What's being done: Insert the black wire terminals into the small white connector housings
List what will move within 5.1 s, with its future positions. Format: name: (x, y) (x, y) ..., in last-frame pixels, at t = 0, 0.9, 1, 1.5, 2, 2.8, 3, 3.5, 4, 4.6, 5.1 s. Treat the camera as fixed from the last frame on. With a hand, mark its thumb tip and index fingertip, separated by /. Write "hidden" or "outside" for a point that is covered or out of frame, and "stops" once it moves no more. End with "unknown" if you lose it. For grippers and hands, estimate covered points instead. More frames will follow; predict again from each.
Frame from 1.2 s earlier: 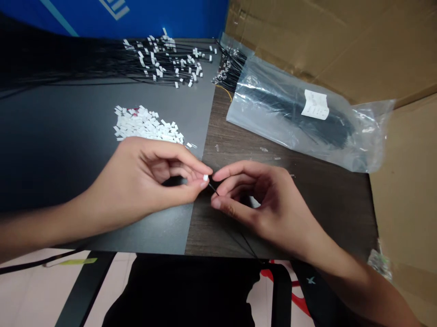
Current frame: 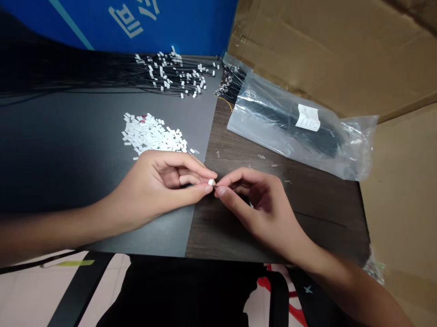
small white connector housing: (211, 183) (215, 189) (216, 189) (215, 190) (213, 195) (210, 181) (155, 75) outside hidden hidden hidden
thin black wire: (304, 214) (249, 199) (249, 199) (250, 203) (250, 204) (250, 204) (228, 190) (13, 161) outside hidden hidden
left hand: (217, 195)/(219, 182) (215, 197)/(221, 187) (216, 197)/(222, 188) (216, 195)/(224, 191) (214, 196)/(221, 200) (214, 186)/(218, 181) (169, 80)/(163, 79) outside (143, 75)/(147, 87) (191, 150)/(195, 154) (194, 147)/(204, 153)
right hand: (205, 195)/(216, 197) (208, 205)/(224, 205) (208, 204)/(223, 204) (213, 202)/(222, 203) (213, 204)/(221, 207) (214, 201)/(215, 194) (220, 222)/(209, 199) (213, 185)/(205, 182) (219, 83)/(225, 75) (231, 40)/(225, 47) unknown

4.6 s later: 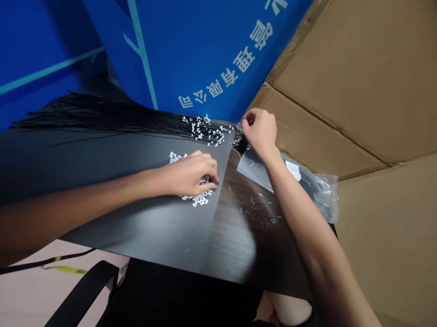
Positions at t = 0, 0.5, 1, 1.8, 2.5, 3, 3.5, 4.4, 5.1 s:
thin black wire: hidden hidden hidden (294, 239) (267, 221) (248, 203) (258, 208) (260, 219) (240, 209)
left hand: (215, 183)/(216, 186) (218, 181)/(222, 186) (235, 206)/(236, 207) (232, 206)/(236, 210) (236, 213)/(240, 208) (229, 194)/(227, 193) (233, 201)/(235, 202) (235, 213)/(239, 209) (240, 210)/(239, 203)

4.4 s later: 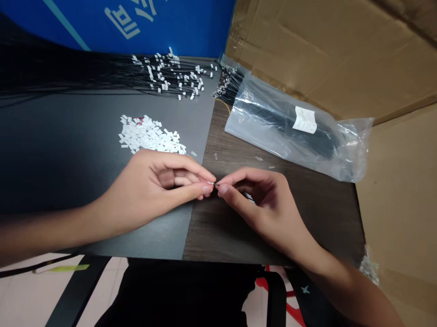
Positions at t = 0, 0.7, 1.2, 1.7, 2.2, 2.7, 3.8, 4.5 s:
small white connector housing: (210, 183) (211, 185) (212, 186) (213, 189) (208, 189) (206, 195) (209, 203) (211, 198)
thin black wire: (249, 196) (218, 186) (244, 200) (247, 204) (247, 205) (211, 199) (212, 204) (214, 201)
left hand: (212, 191)/(218, 186) (219, 188)/(218, 177) (217, 193)/(223, 182) (215, 193)/(224, 192) (215, 190)/(212, 193) (212, 199)/(203, 204) (211, 204)/(207, 212) (212, 197)/(213, 205)
right hand: (207, 198)/(215, 194) (204, 197)/(217, 196) (201, 201)/(217, 201) (201, 201)/(216, 203) (200, 201)/(214, 203) (195, 209)/(213, 212) (203, 218)/(214, 218) (211, 209)/(218, 213)

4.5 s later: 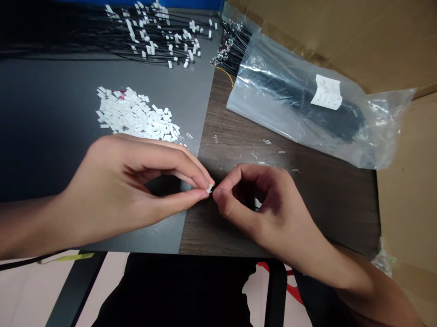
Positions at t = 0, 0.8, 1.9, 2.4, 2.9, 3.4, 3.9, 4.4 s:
small white connector housing: (209, 189) (213, 192) hidden (209, 189) (208, 181) hidden outside hidden
thin black wire: (212, 192) hidden hidden hidden (212, 187) (170, 181) outside hidden
left hand: (210, 187)/(211, 197) (208, 207)/(226, 205) (213, 189)/(218, 204) (225, 199)/(224, 202) (212, 187)/(214, 192) unknown
right hand: (209, 201)/(217, 206) (203, 208)/(221, 210) (190, 211)/(219, 209) (186, 208)/(219, 207) (187, 204)/(213, 201) (186, 241)/(166, 206) (207, 143)/(199, 144) (221, 53)/(215, 54)

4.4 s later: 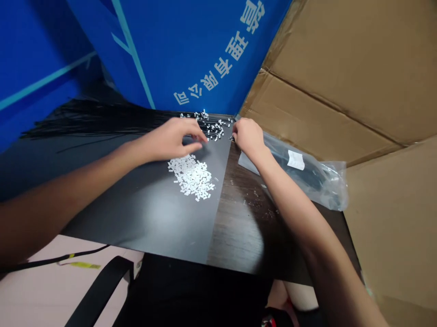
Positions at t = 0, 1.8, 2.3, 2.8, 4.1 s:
left hand: (201, 145)/(206, 144) (224, 189)/(228, 195) (233, 201)/(233, 202) (230, 201)/(233, 205) (237, 207)/(243, 197)

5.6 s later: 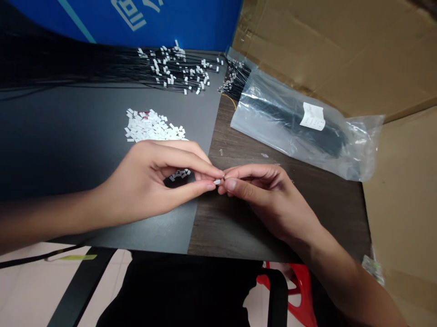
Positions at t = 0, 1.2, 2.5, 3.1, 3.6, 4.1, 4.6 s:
small white connector housing: (217, 182) (218, 188) (219, 192) (220, 196) (219, 195) (191, 132) outside
thin black wire: (224, 181) (222, 193) (223, 196) (223, 201) (221, 199) (245, 211) (38, 176)
left hand: (219, 185)/(231, 184) (230, 201)/(224, 190) (225, 206)/(227, 193) (226, 202)/(228, 197) (221, 199)/(231, 195) (199, 127)/(198, 132) outside
right hand: (215, 192)/(222, 186) (207, 220)/(223, 207) (210, 226)/(230, 209) (208, 226)/(229, 213) (205, 217)/(221, 210) (199, 226)/(205, 210) (206, 186)/(201, 179)

